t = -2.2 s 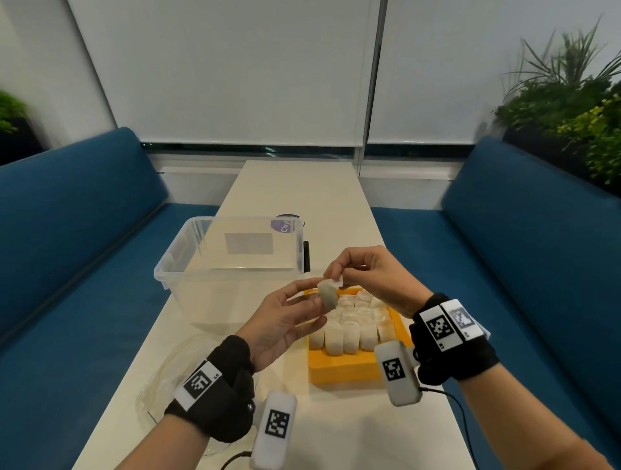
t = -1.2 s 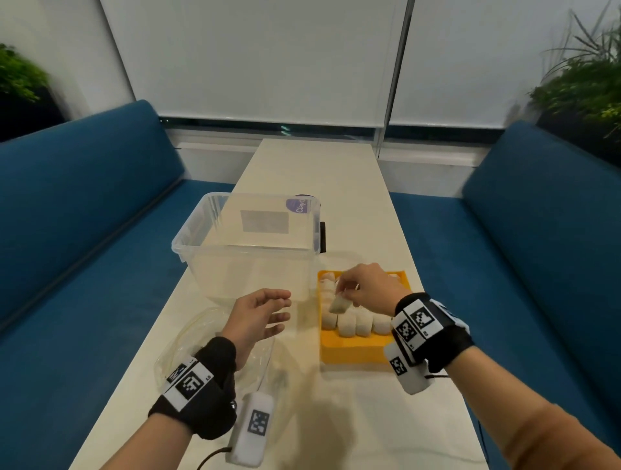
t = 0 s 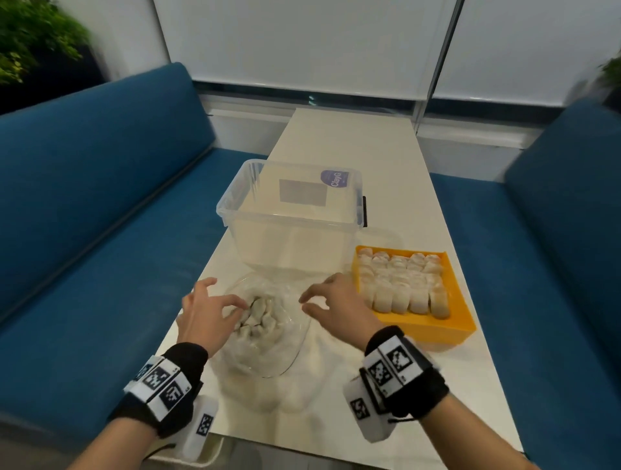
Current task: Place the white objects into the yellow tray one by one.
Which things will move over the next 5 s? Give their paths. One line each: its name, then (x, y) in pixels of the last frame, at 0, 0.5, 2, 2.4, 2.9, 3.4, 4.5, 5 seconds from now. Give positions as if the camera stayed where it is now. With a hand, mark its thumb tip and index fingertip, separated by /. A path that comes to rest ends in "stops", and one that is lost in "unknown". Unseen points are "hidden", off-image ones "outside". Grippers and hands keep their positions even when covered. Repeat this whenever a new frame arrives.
white tea bag: hidden hidden hidden hidden hidden (287, 270) (377, 255) (387, 241)
clear plastic bag: (262, 328) (258, 333) (267, 337) (265, 338) (241, 323) stops
left hand: (240, 308)/(247, 306) (229, 344)/(237, 292) (261, 330)/(278, 310) (255, 315)/(262, 311) (270, 309)/(268, 301) (265, 244)/(281, 262) (368, 252)/(378, 247) (382, 257)/(378, 234)
right hand: (302, 305)/(299, 302) (295, 351)/(293, 296) (294, 354)/(299, 310) (292, 355)/(298, 311) (243, 321)/(267, 274) (279, 284)/(281, 275) (390, 238)/(378, 241) (401, 218)/(394, 219)

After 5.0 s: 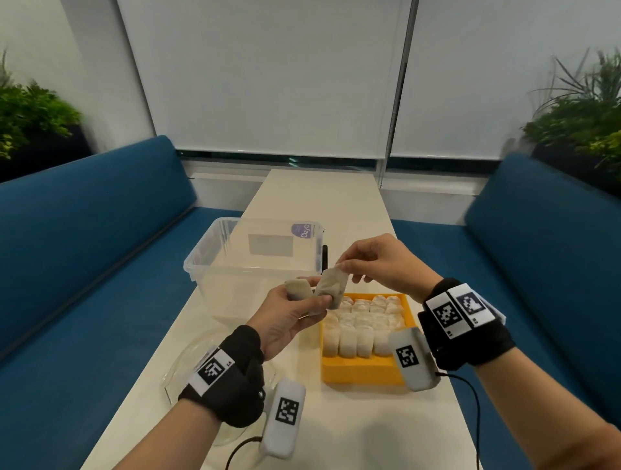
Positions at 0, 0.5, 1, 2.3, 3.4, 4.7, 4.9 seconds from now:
white tea bag: (332, 284) (332, 276) (363, 298) (331, 345) stops
white tea bag: hidden (312, 289) (305, 298) (304, 317) (332, 277) (348, 345) (348, 343)
white tea bag: (298, 289) (287, 285) (280, 295) (283, 301) (303, 289) (287, 310) (292, 313)
left hand: (328, 299)/(326, 279) (314, 300)/(314, 282) (308, 304)/(306, 289) (298, 303)/(310, 301) (327, 293)/(328, 295) (307, 318)/(307, 320) (305, 332)/(310, 321)
right hand: (342, 263)/(336, 264) (338, 263)/(334, 260) (363, 283)/(358, 286) (311, 308)/(312, 309) (341, 268)/(339, 264) (351, 327)/(347, 330) (353, 323)/(348, 326)

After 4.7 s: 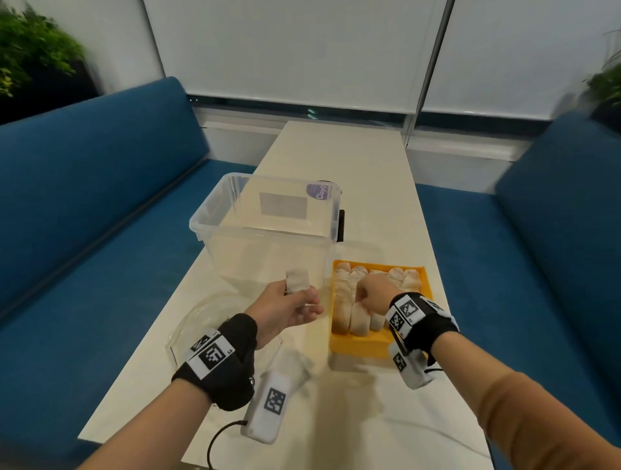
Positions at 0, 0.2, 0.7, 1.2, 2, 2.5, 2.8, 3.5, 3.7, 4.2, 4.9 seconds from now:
white tea bag: (297, 281) (302, 284) (331, 267) (353, 245) (374, 255) (371, 249) (381, 260) (378, 323) stops
clear plastic bag: (209, 328) (209, 328) (209, 328) (209, 328) (209, 328) (209, 328) (209, 328) (209, 328) (209, 328) (209, 328) (205, 355)
left hand: (318, 290)/(318, 292) (315, 304)/(321, 293) (328, 282)/(337, 279) (347, 243)/(345, 231) (362, 258)/(372, 248) (362, 266)/(357, 246) (355, 277)/(348, 256) (284, 302)/(287, 296) (277, 300)/(280, 295) (213, 348)/(217, 329) (209, 351)/(209, 289)
right hand: (364, 299)/(359, 302) (367, 295)/(361, 298) (339, 265)/(337, 268) (343, 262)/(336, 262) (377, 236)/(370, 240) (380, 233)/(378, 230) (386, 240)/(378, 239) (389, 302)/(382, 304) (388, 294)/(381, 293) (259, 341)/(256, 336) (240, 355)/(260, 310)

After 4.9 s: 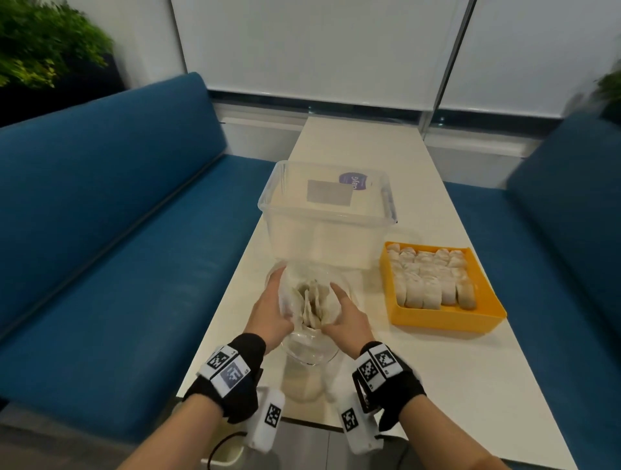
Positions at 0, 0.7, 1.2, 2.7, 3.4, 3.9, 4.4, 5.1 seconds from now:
white tea bag: hidden hidden hidden (326, 273) (359, 281) (433, 275) (468, 254) (460, 303)
white tea bag: hidden hidden hidden hidden hidden hidden (434, 252) (421, 266)
white tea bag: hidden hidden hidden hidden hidden hidden (416, 247) (399, 258)
clear plastic bag: (310, 312) (304, 324) (305, 318) (294, 306) stops
left hand: (292, 318)/(288, 262) (292, 307)/(288, 285) (310, 310)/(304, 305) (310, 261)/(331, 262) (343, 270)/(356, 278) (421, 272)/(435, 276) (449, 261)/(439, 253) (421, 250)/(422, 259)
right hand: (319, 321)/(330, 284) (310, 334)/(319, 293) (319, 336)/(326, 293) (322, 274)/(320, 269) (356, 265)/(353, 254) (438, 264)/(419, 243) (468, 230)/(455, 233) (461, 292)/(452, 293)

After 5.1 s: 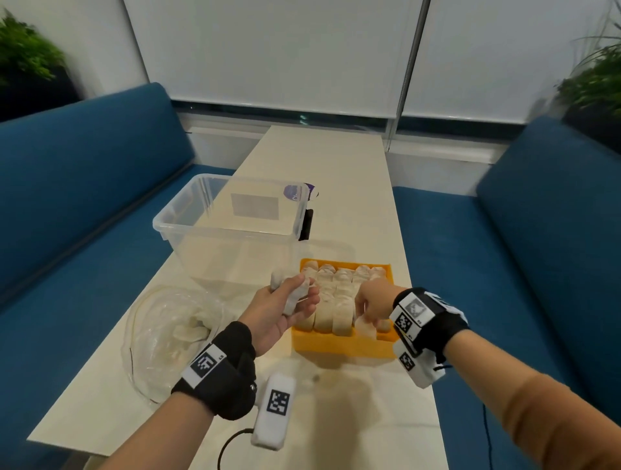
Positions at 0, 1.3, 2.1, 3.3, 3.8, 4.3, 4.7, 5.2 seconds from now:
white tea bag: (299, 291) (316, 276) (339, 275) (380, 318) stops
white tea bag: (282, 281) (284, 277) (304, 278) (293, 296) (314, 288) (319, 278) (310, 264) (318, 253)
left hand: (303, 274)/(313, 281) (305, 282)/(312, 278) (331, 286)/(329, 273) (307, 292)/(308, 288) (314, 291)/(310, 275) (323, 299)/(317, 256) (313, 277)/(316, 269) (316, 268)/(316, 258)
right hand: (367, 314)/(362, 315) (328, 265)/(317, 260) (343, 258)/(336, 254) (388, 289)/(375, 293) (327, 262)/(327, 267) (331, 263)/(331, 253) (327, 238)/(328, 239) (327, 235)/(325, 232)

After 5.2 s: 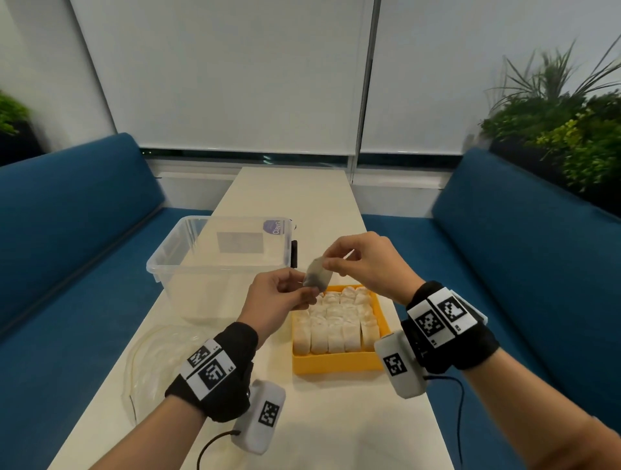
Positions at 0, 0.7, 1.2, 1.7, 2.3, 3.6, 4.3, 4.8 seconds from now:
white tea bag: (318, 274) (302, 333) (302, 340) stops
bunch of white tea bags: hidden hidden hidden hidden (210, 361) (186, 355) (184, 352) (171, 332)
clear plastic bag: (170, 366) (170, 366) (170, 366) (170, 366) (191, 377) (186, 392) (156, 409) (156, 409)
left hand: (315, 289)/(313, 280) (261, 297)/(266, 295) (235, 306)/(241, 305) (153, 353)/(167, 356) (200, 377)/(204, 356) (193, 347)/(187, 345) (189, 334)/(183, 348) (156, 309)/(176, 322)
right hand: (324, 258)/(321, 256) (315, 326)/(312, 331) (306, 323)/(304, 322) (206, 342)/(203, 338) (212, 396)/(223, 338) (213, 405)/(214, 334) (169, 377)/(182, 328) (177, 330)/(173, 332)

